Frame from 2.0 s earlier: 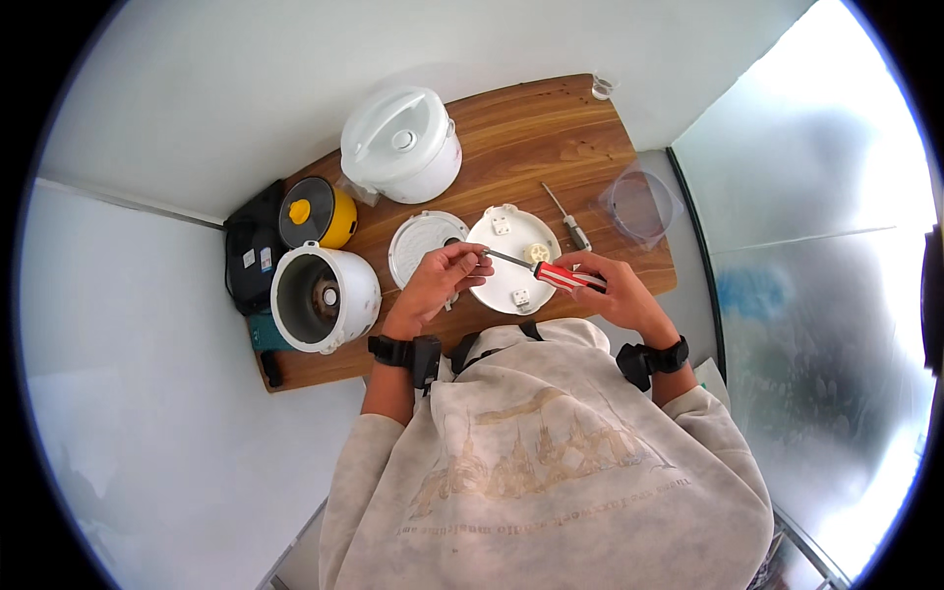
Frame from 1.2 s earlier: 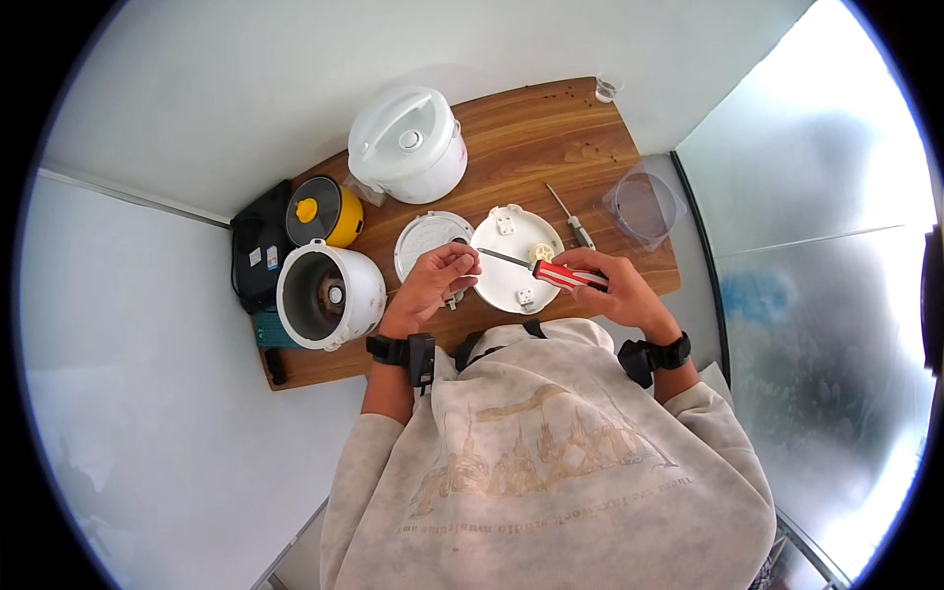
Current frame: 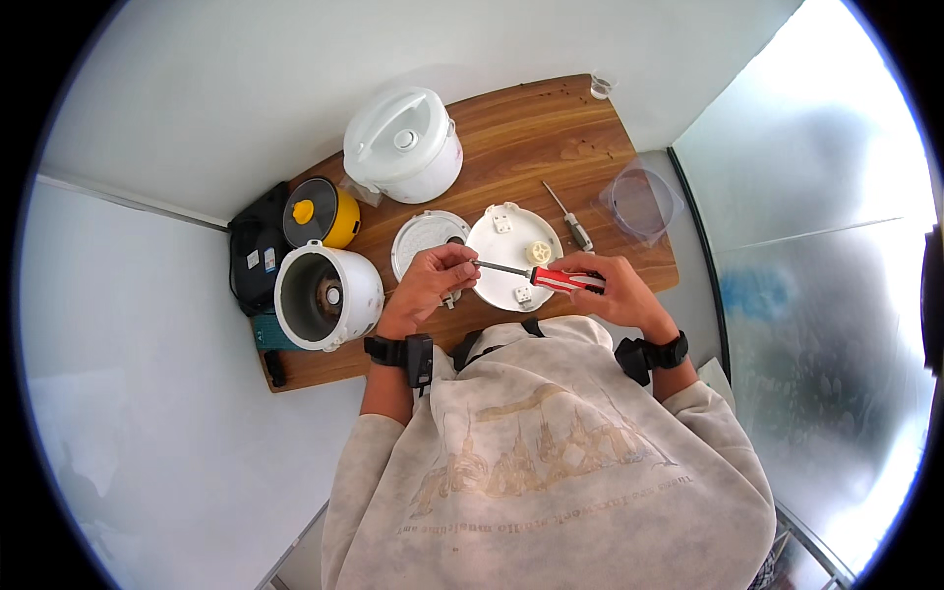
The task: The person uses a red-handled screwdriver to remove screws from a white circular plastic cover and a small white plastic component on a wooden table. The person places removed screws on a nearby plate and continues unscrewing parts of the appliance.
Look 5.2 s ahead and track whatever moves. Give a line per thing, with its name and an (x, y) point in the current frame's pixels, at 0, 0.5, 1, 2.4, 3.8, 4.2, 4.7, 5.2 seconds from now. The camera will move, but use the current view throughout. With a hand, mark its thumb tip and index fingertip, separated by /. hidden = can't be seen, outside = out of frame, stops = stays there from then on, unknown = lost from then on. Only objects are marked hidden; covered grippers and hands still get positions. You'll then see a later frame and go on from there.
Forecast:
red flag-patterned screwdriver: (538, 276) (534, 274) (530, 251) (533, 238) (514, 243) (513, 244) (503, 248) (502, 248)
white round plastic cover with cream knob: (513, 258) (513, 258) (513, 258) (507, 272) stops
small screw: (475, 263) (475, 268) (469, 255) (501, 241) hidden hidden hidden hidden
left hand: (471, 266)/(475, 260) (475, 273)/(476, 265) (468, 258)/(472, 248) stops
right hand: (577, 295)/(559, 270) (572, 282)/(562, 261) (571, 263)/(569, 237) (549, 247)/(550, 230) (534, 249)/(544, 225) (517, 252)/(532, 221) (507, 253)/(508, 221) (512, 261)/(512, 226)

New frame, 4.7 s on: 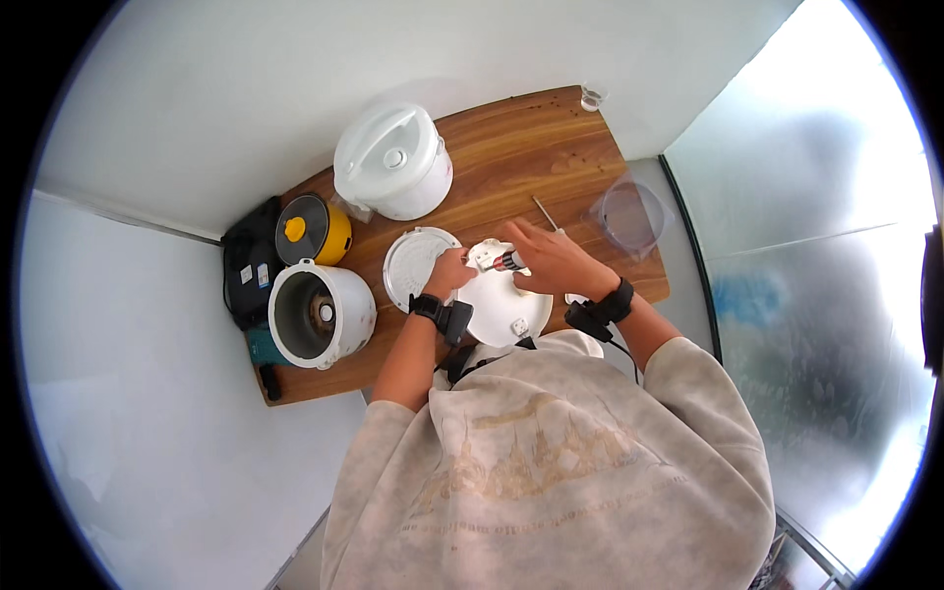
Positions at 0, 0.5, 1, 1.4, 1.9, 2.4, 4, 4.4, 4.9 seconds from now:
right hand: (506, 267)/(506, 235) (511, 275)/(511, 240) (506, 263)/(520, 242) (506, 263)/(518, 242) (509, 269)/(506, 245) (506, 271)/(499, 244) (497, 274)/(499, 253) (500, 272)/(491, 248) (486, 258)/(505, 243)

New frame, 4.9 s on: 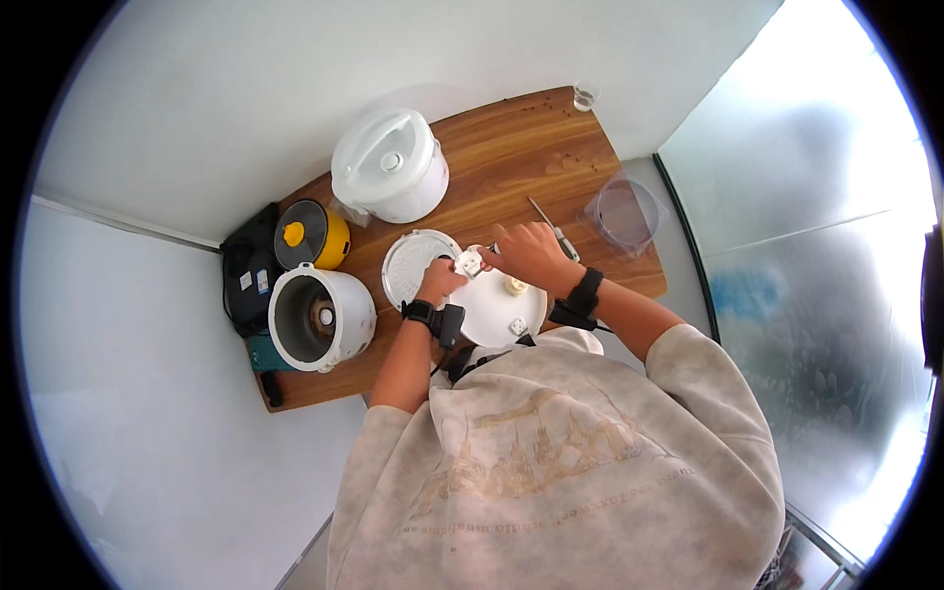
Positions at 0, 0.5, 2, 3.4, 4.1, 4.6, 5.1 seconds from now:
red flag-patterned screwdriver: (488, 257) (486, 267) (488, 264) (494, 262) (549, 257) (546, 259) (532, 254)
right hand: (486, 258)/(504, 242) (495, 275)/(495, 250) (496, 267)/(487, 242) (495, 254)/(513, 239) (549, 264)/(566, 245) (549, 267)/(562, 249) (545, 264)/(557, 245)

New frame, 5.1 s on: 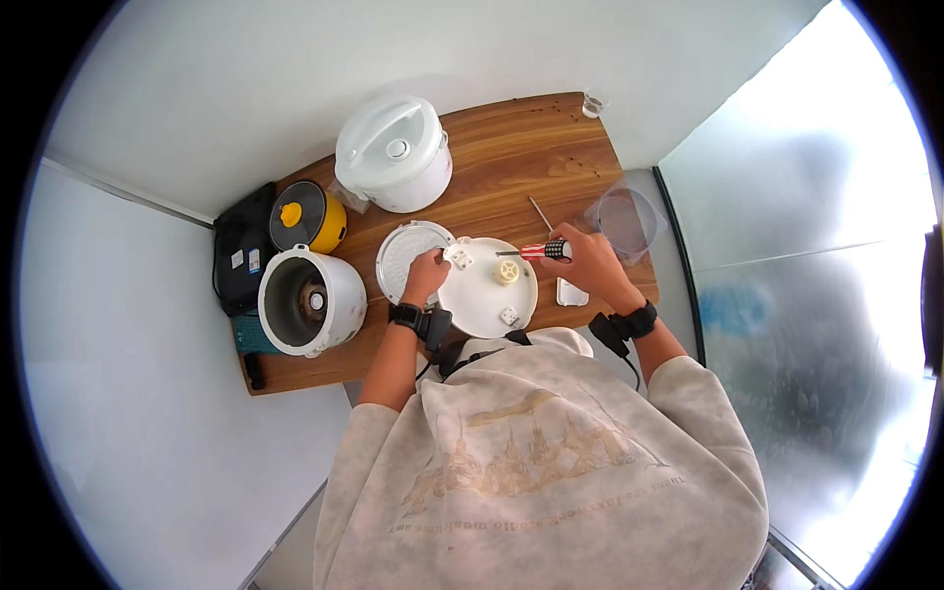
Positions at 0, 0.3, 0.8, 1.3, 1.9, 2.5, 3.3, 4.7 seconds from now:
red flag-patterned screwdriver: (533, 251) (514, 251) (509, 250) (510, 250) (506, 246) (501, 231) (492, 241) (488, 244)
small screw: hidden hidden (455, 253) (447, 255) (444, 248) (477, 250) (469, 262) hidden
left hand: (447, 262)/(443, 255) (452, 245)/(463, 244) (446, 255)/(455, 251) (441, 258)/(446, 250) (440, 256)/(443, 247) (444, 252)/(435, 250) (461, 274)/(446, 253) (467, 274)/(454, 256)
right hand: (545, 261)/(558, 243) (535, 259)/(544, 241) (533, 260)/(541, 244) (537, 253)/(545, 244) (534, 257)/(541, 232) (513, 231)/(519, 214) (496, 243)/(501, 224) (490, 247)/(491, 225)

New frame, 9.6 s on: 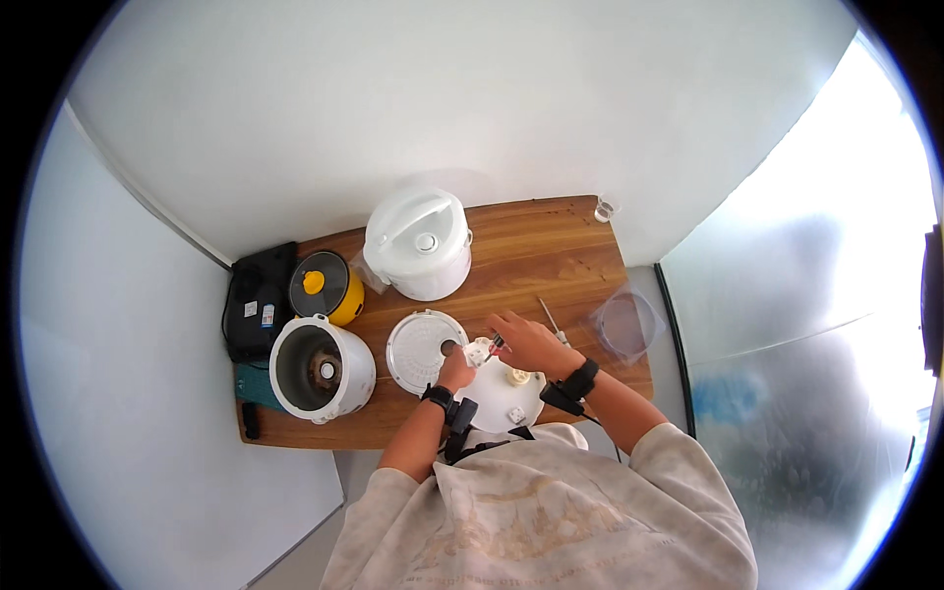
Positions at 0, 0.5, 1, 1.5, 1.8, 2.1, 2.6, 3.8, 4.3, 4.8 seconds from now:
right hand: (503, 350)/(496, 331) (500, 349)/(494, 330) (504, 351)/(496, 332) (507, 354)/(497, 334) (506, 354)/(496, 335) (506, 354)/(496, 335) (501, 345)/(511, 324) (511, 351)/(515, 330) (505, 345)/(509, 328) (497, 350)/(502, 329)

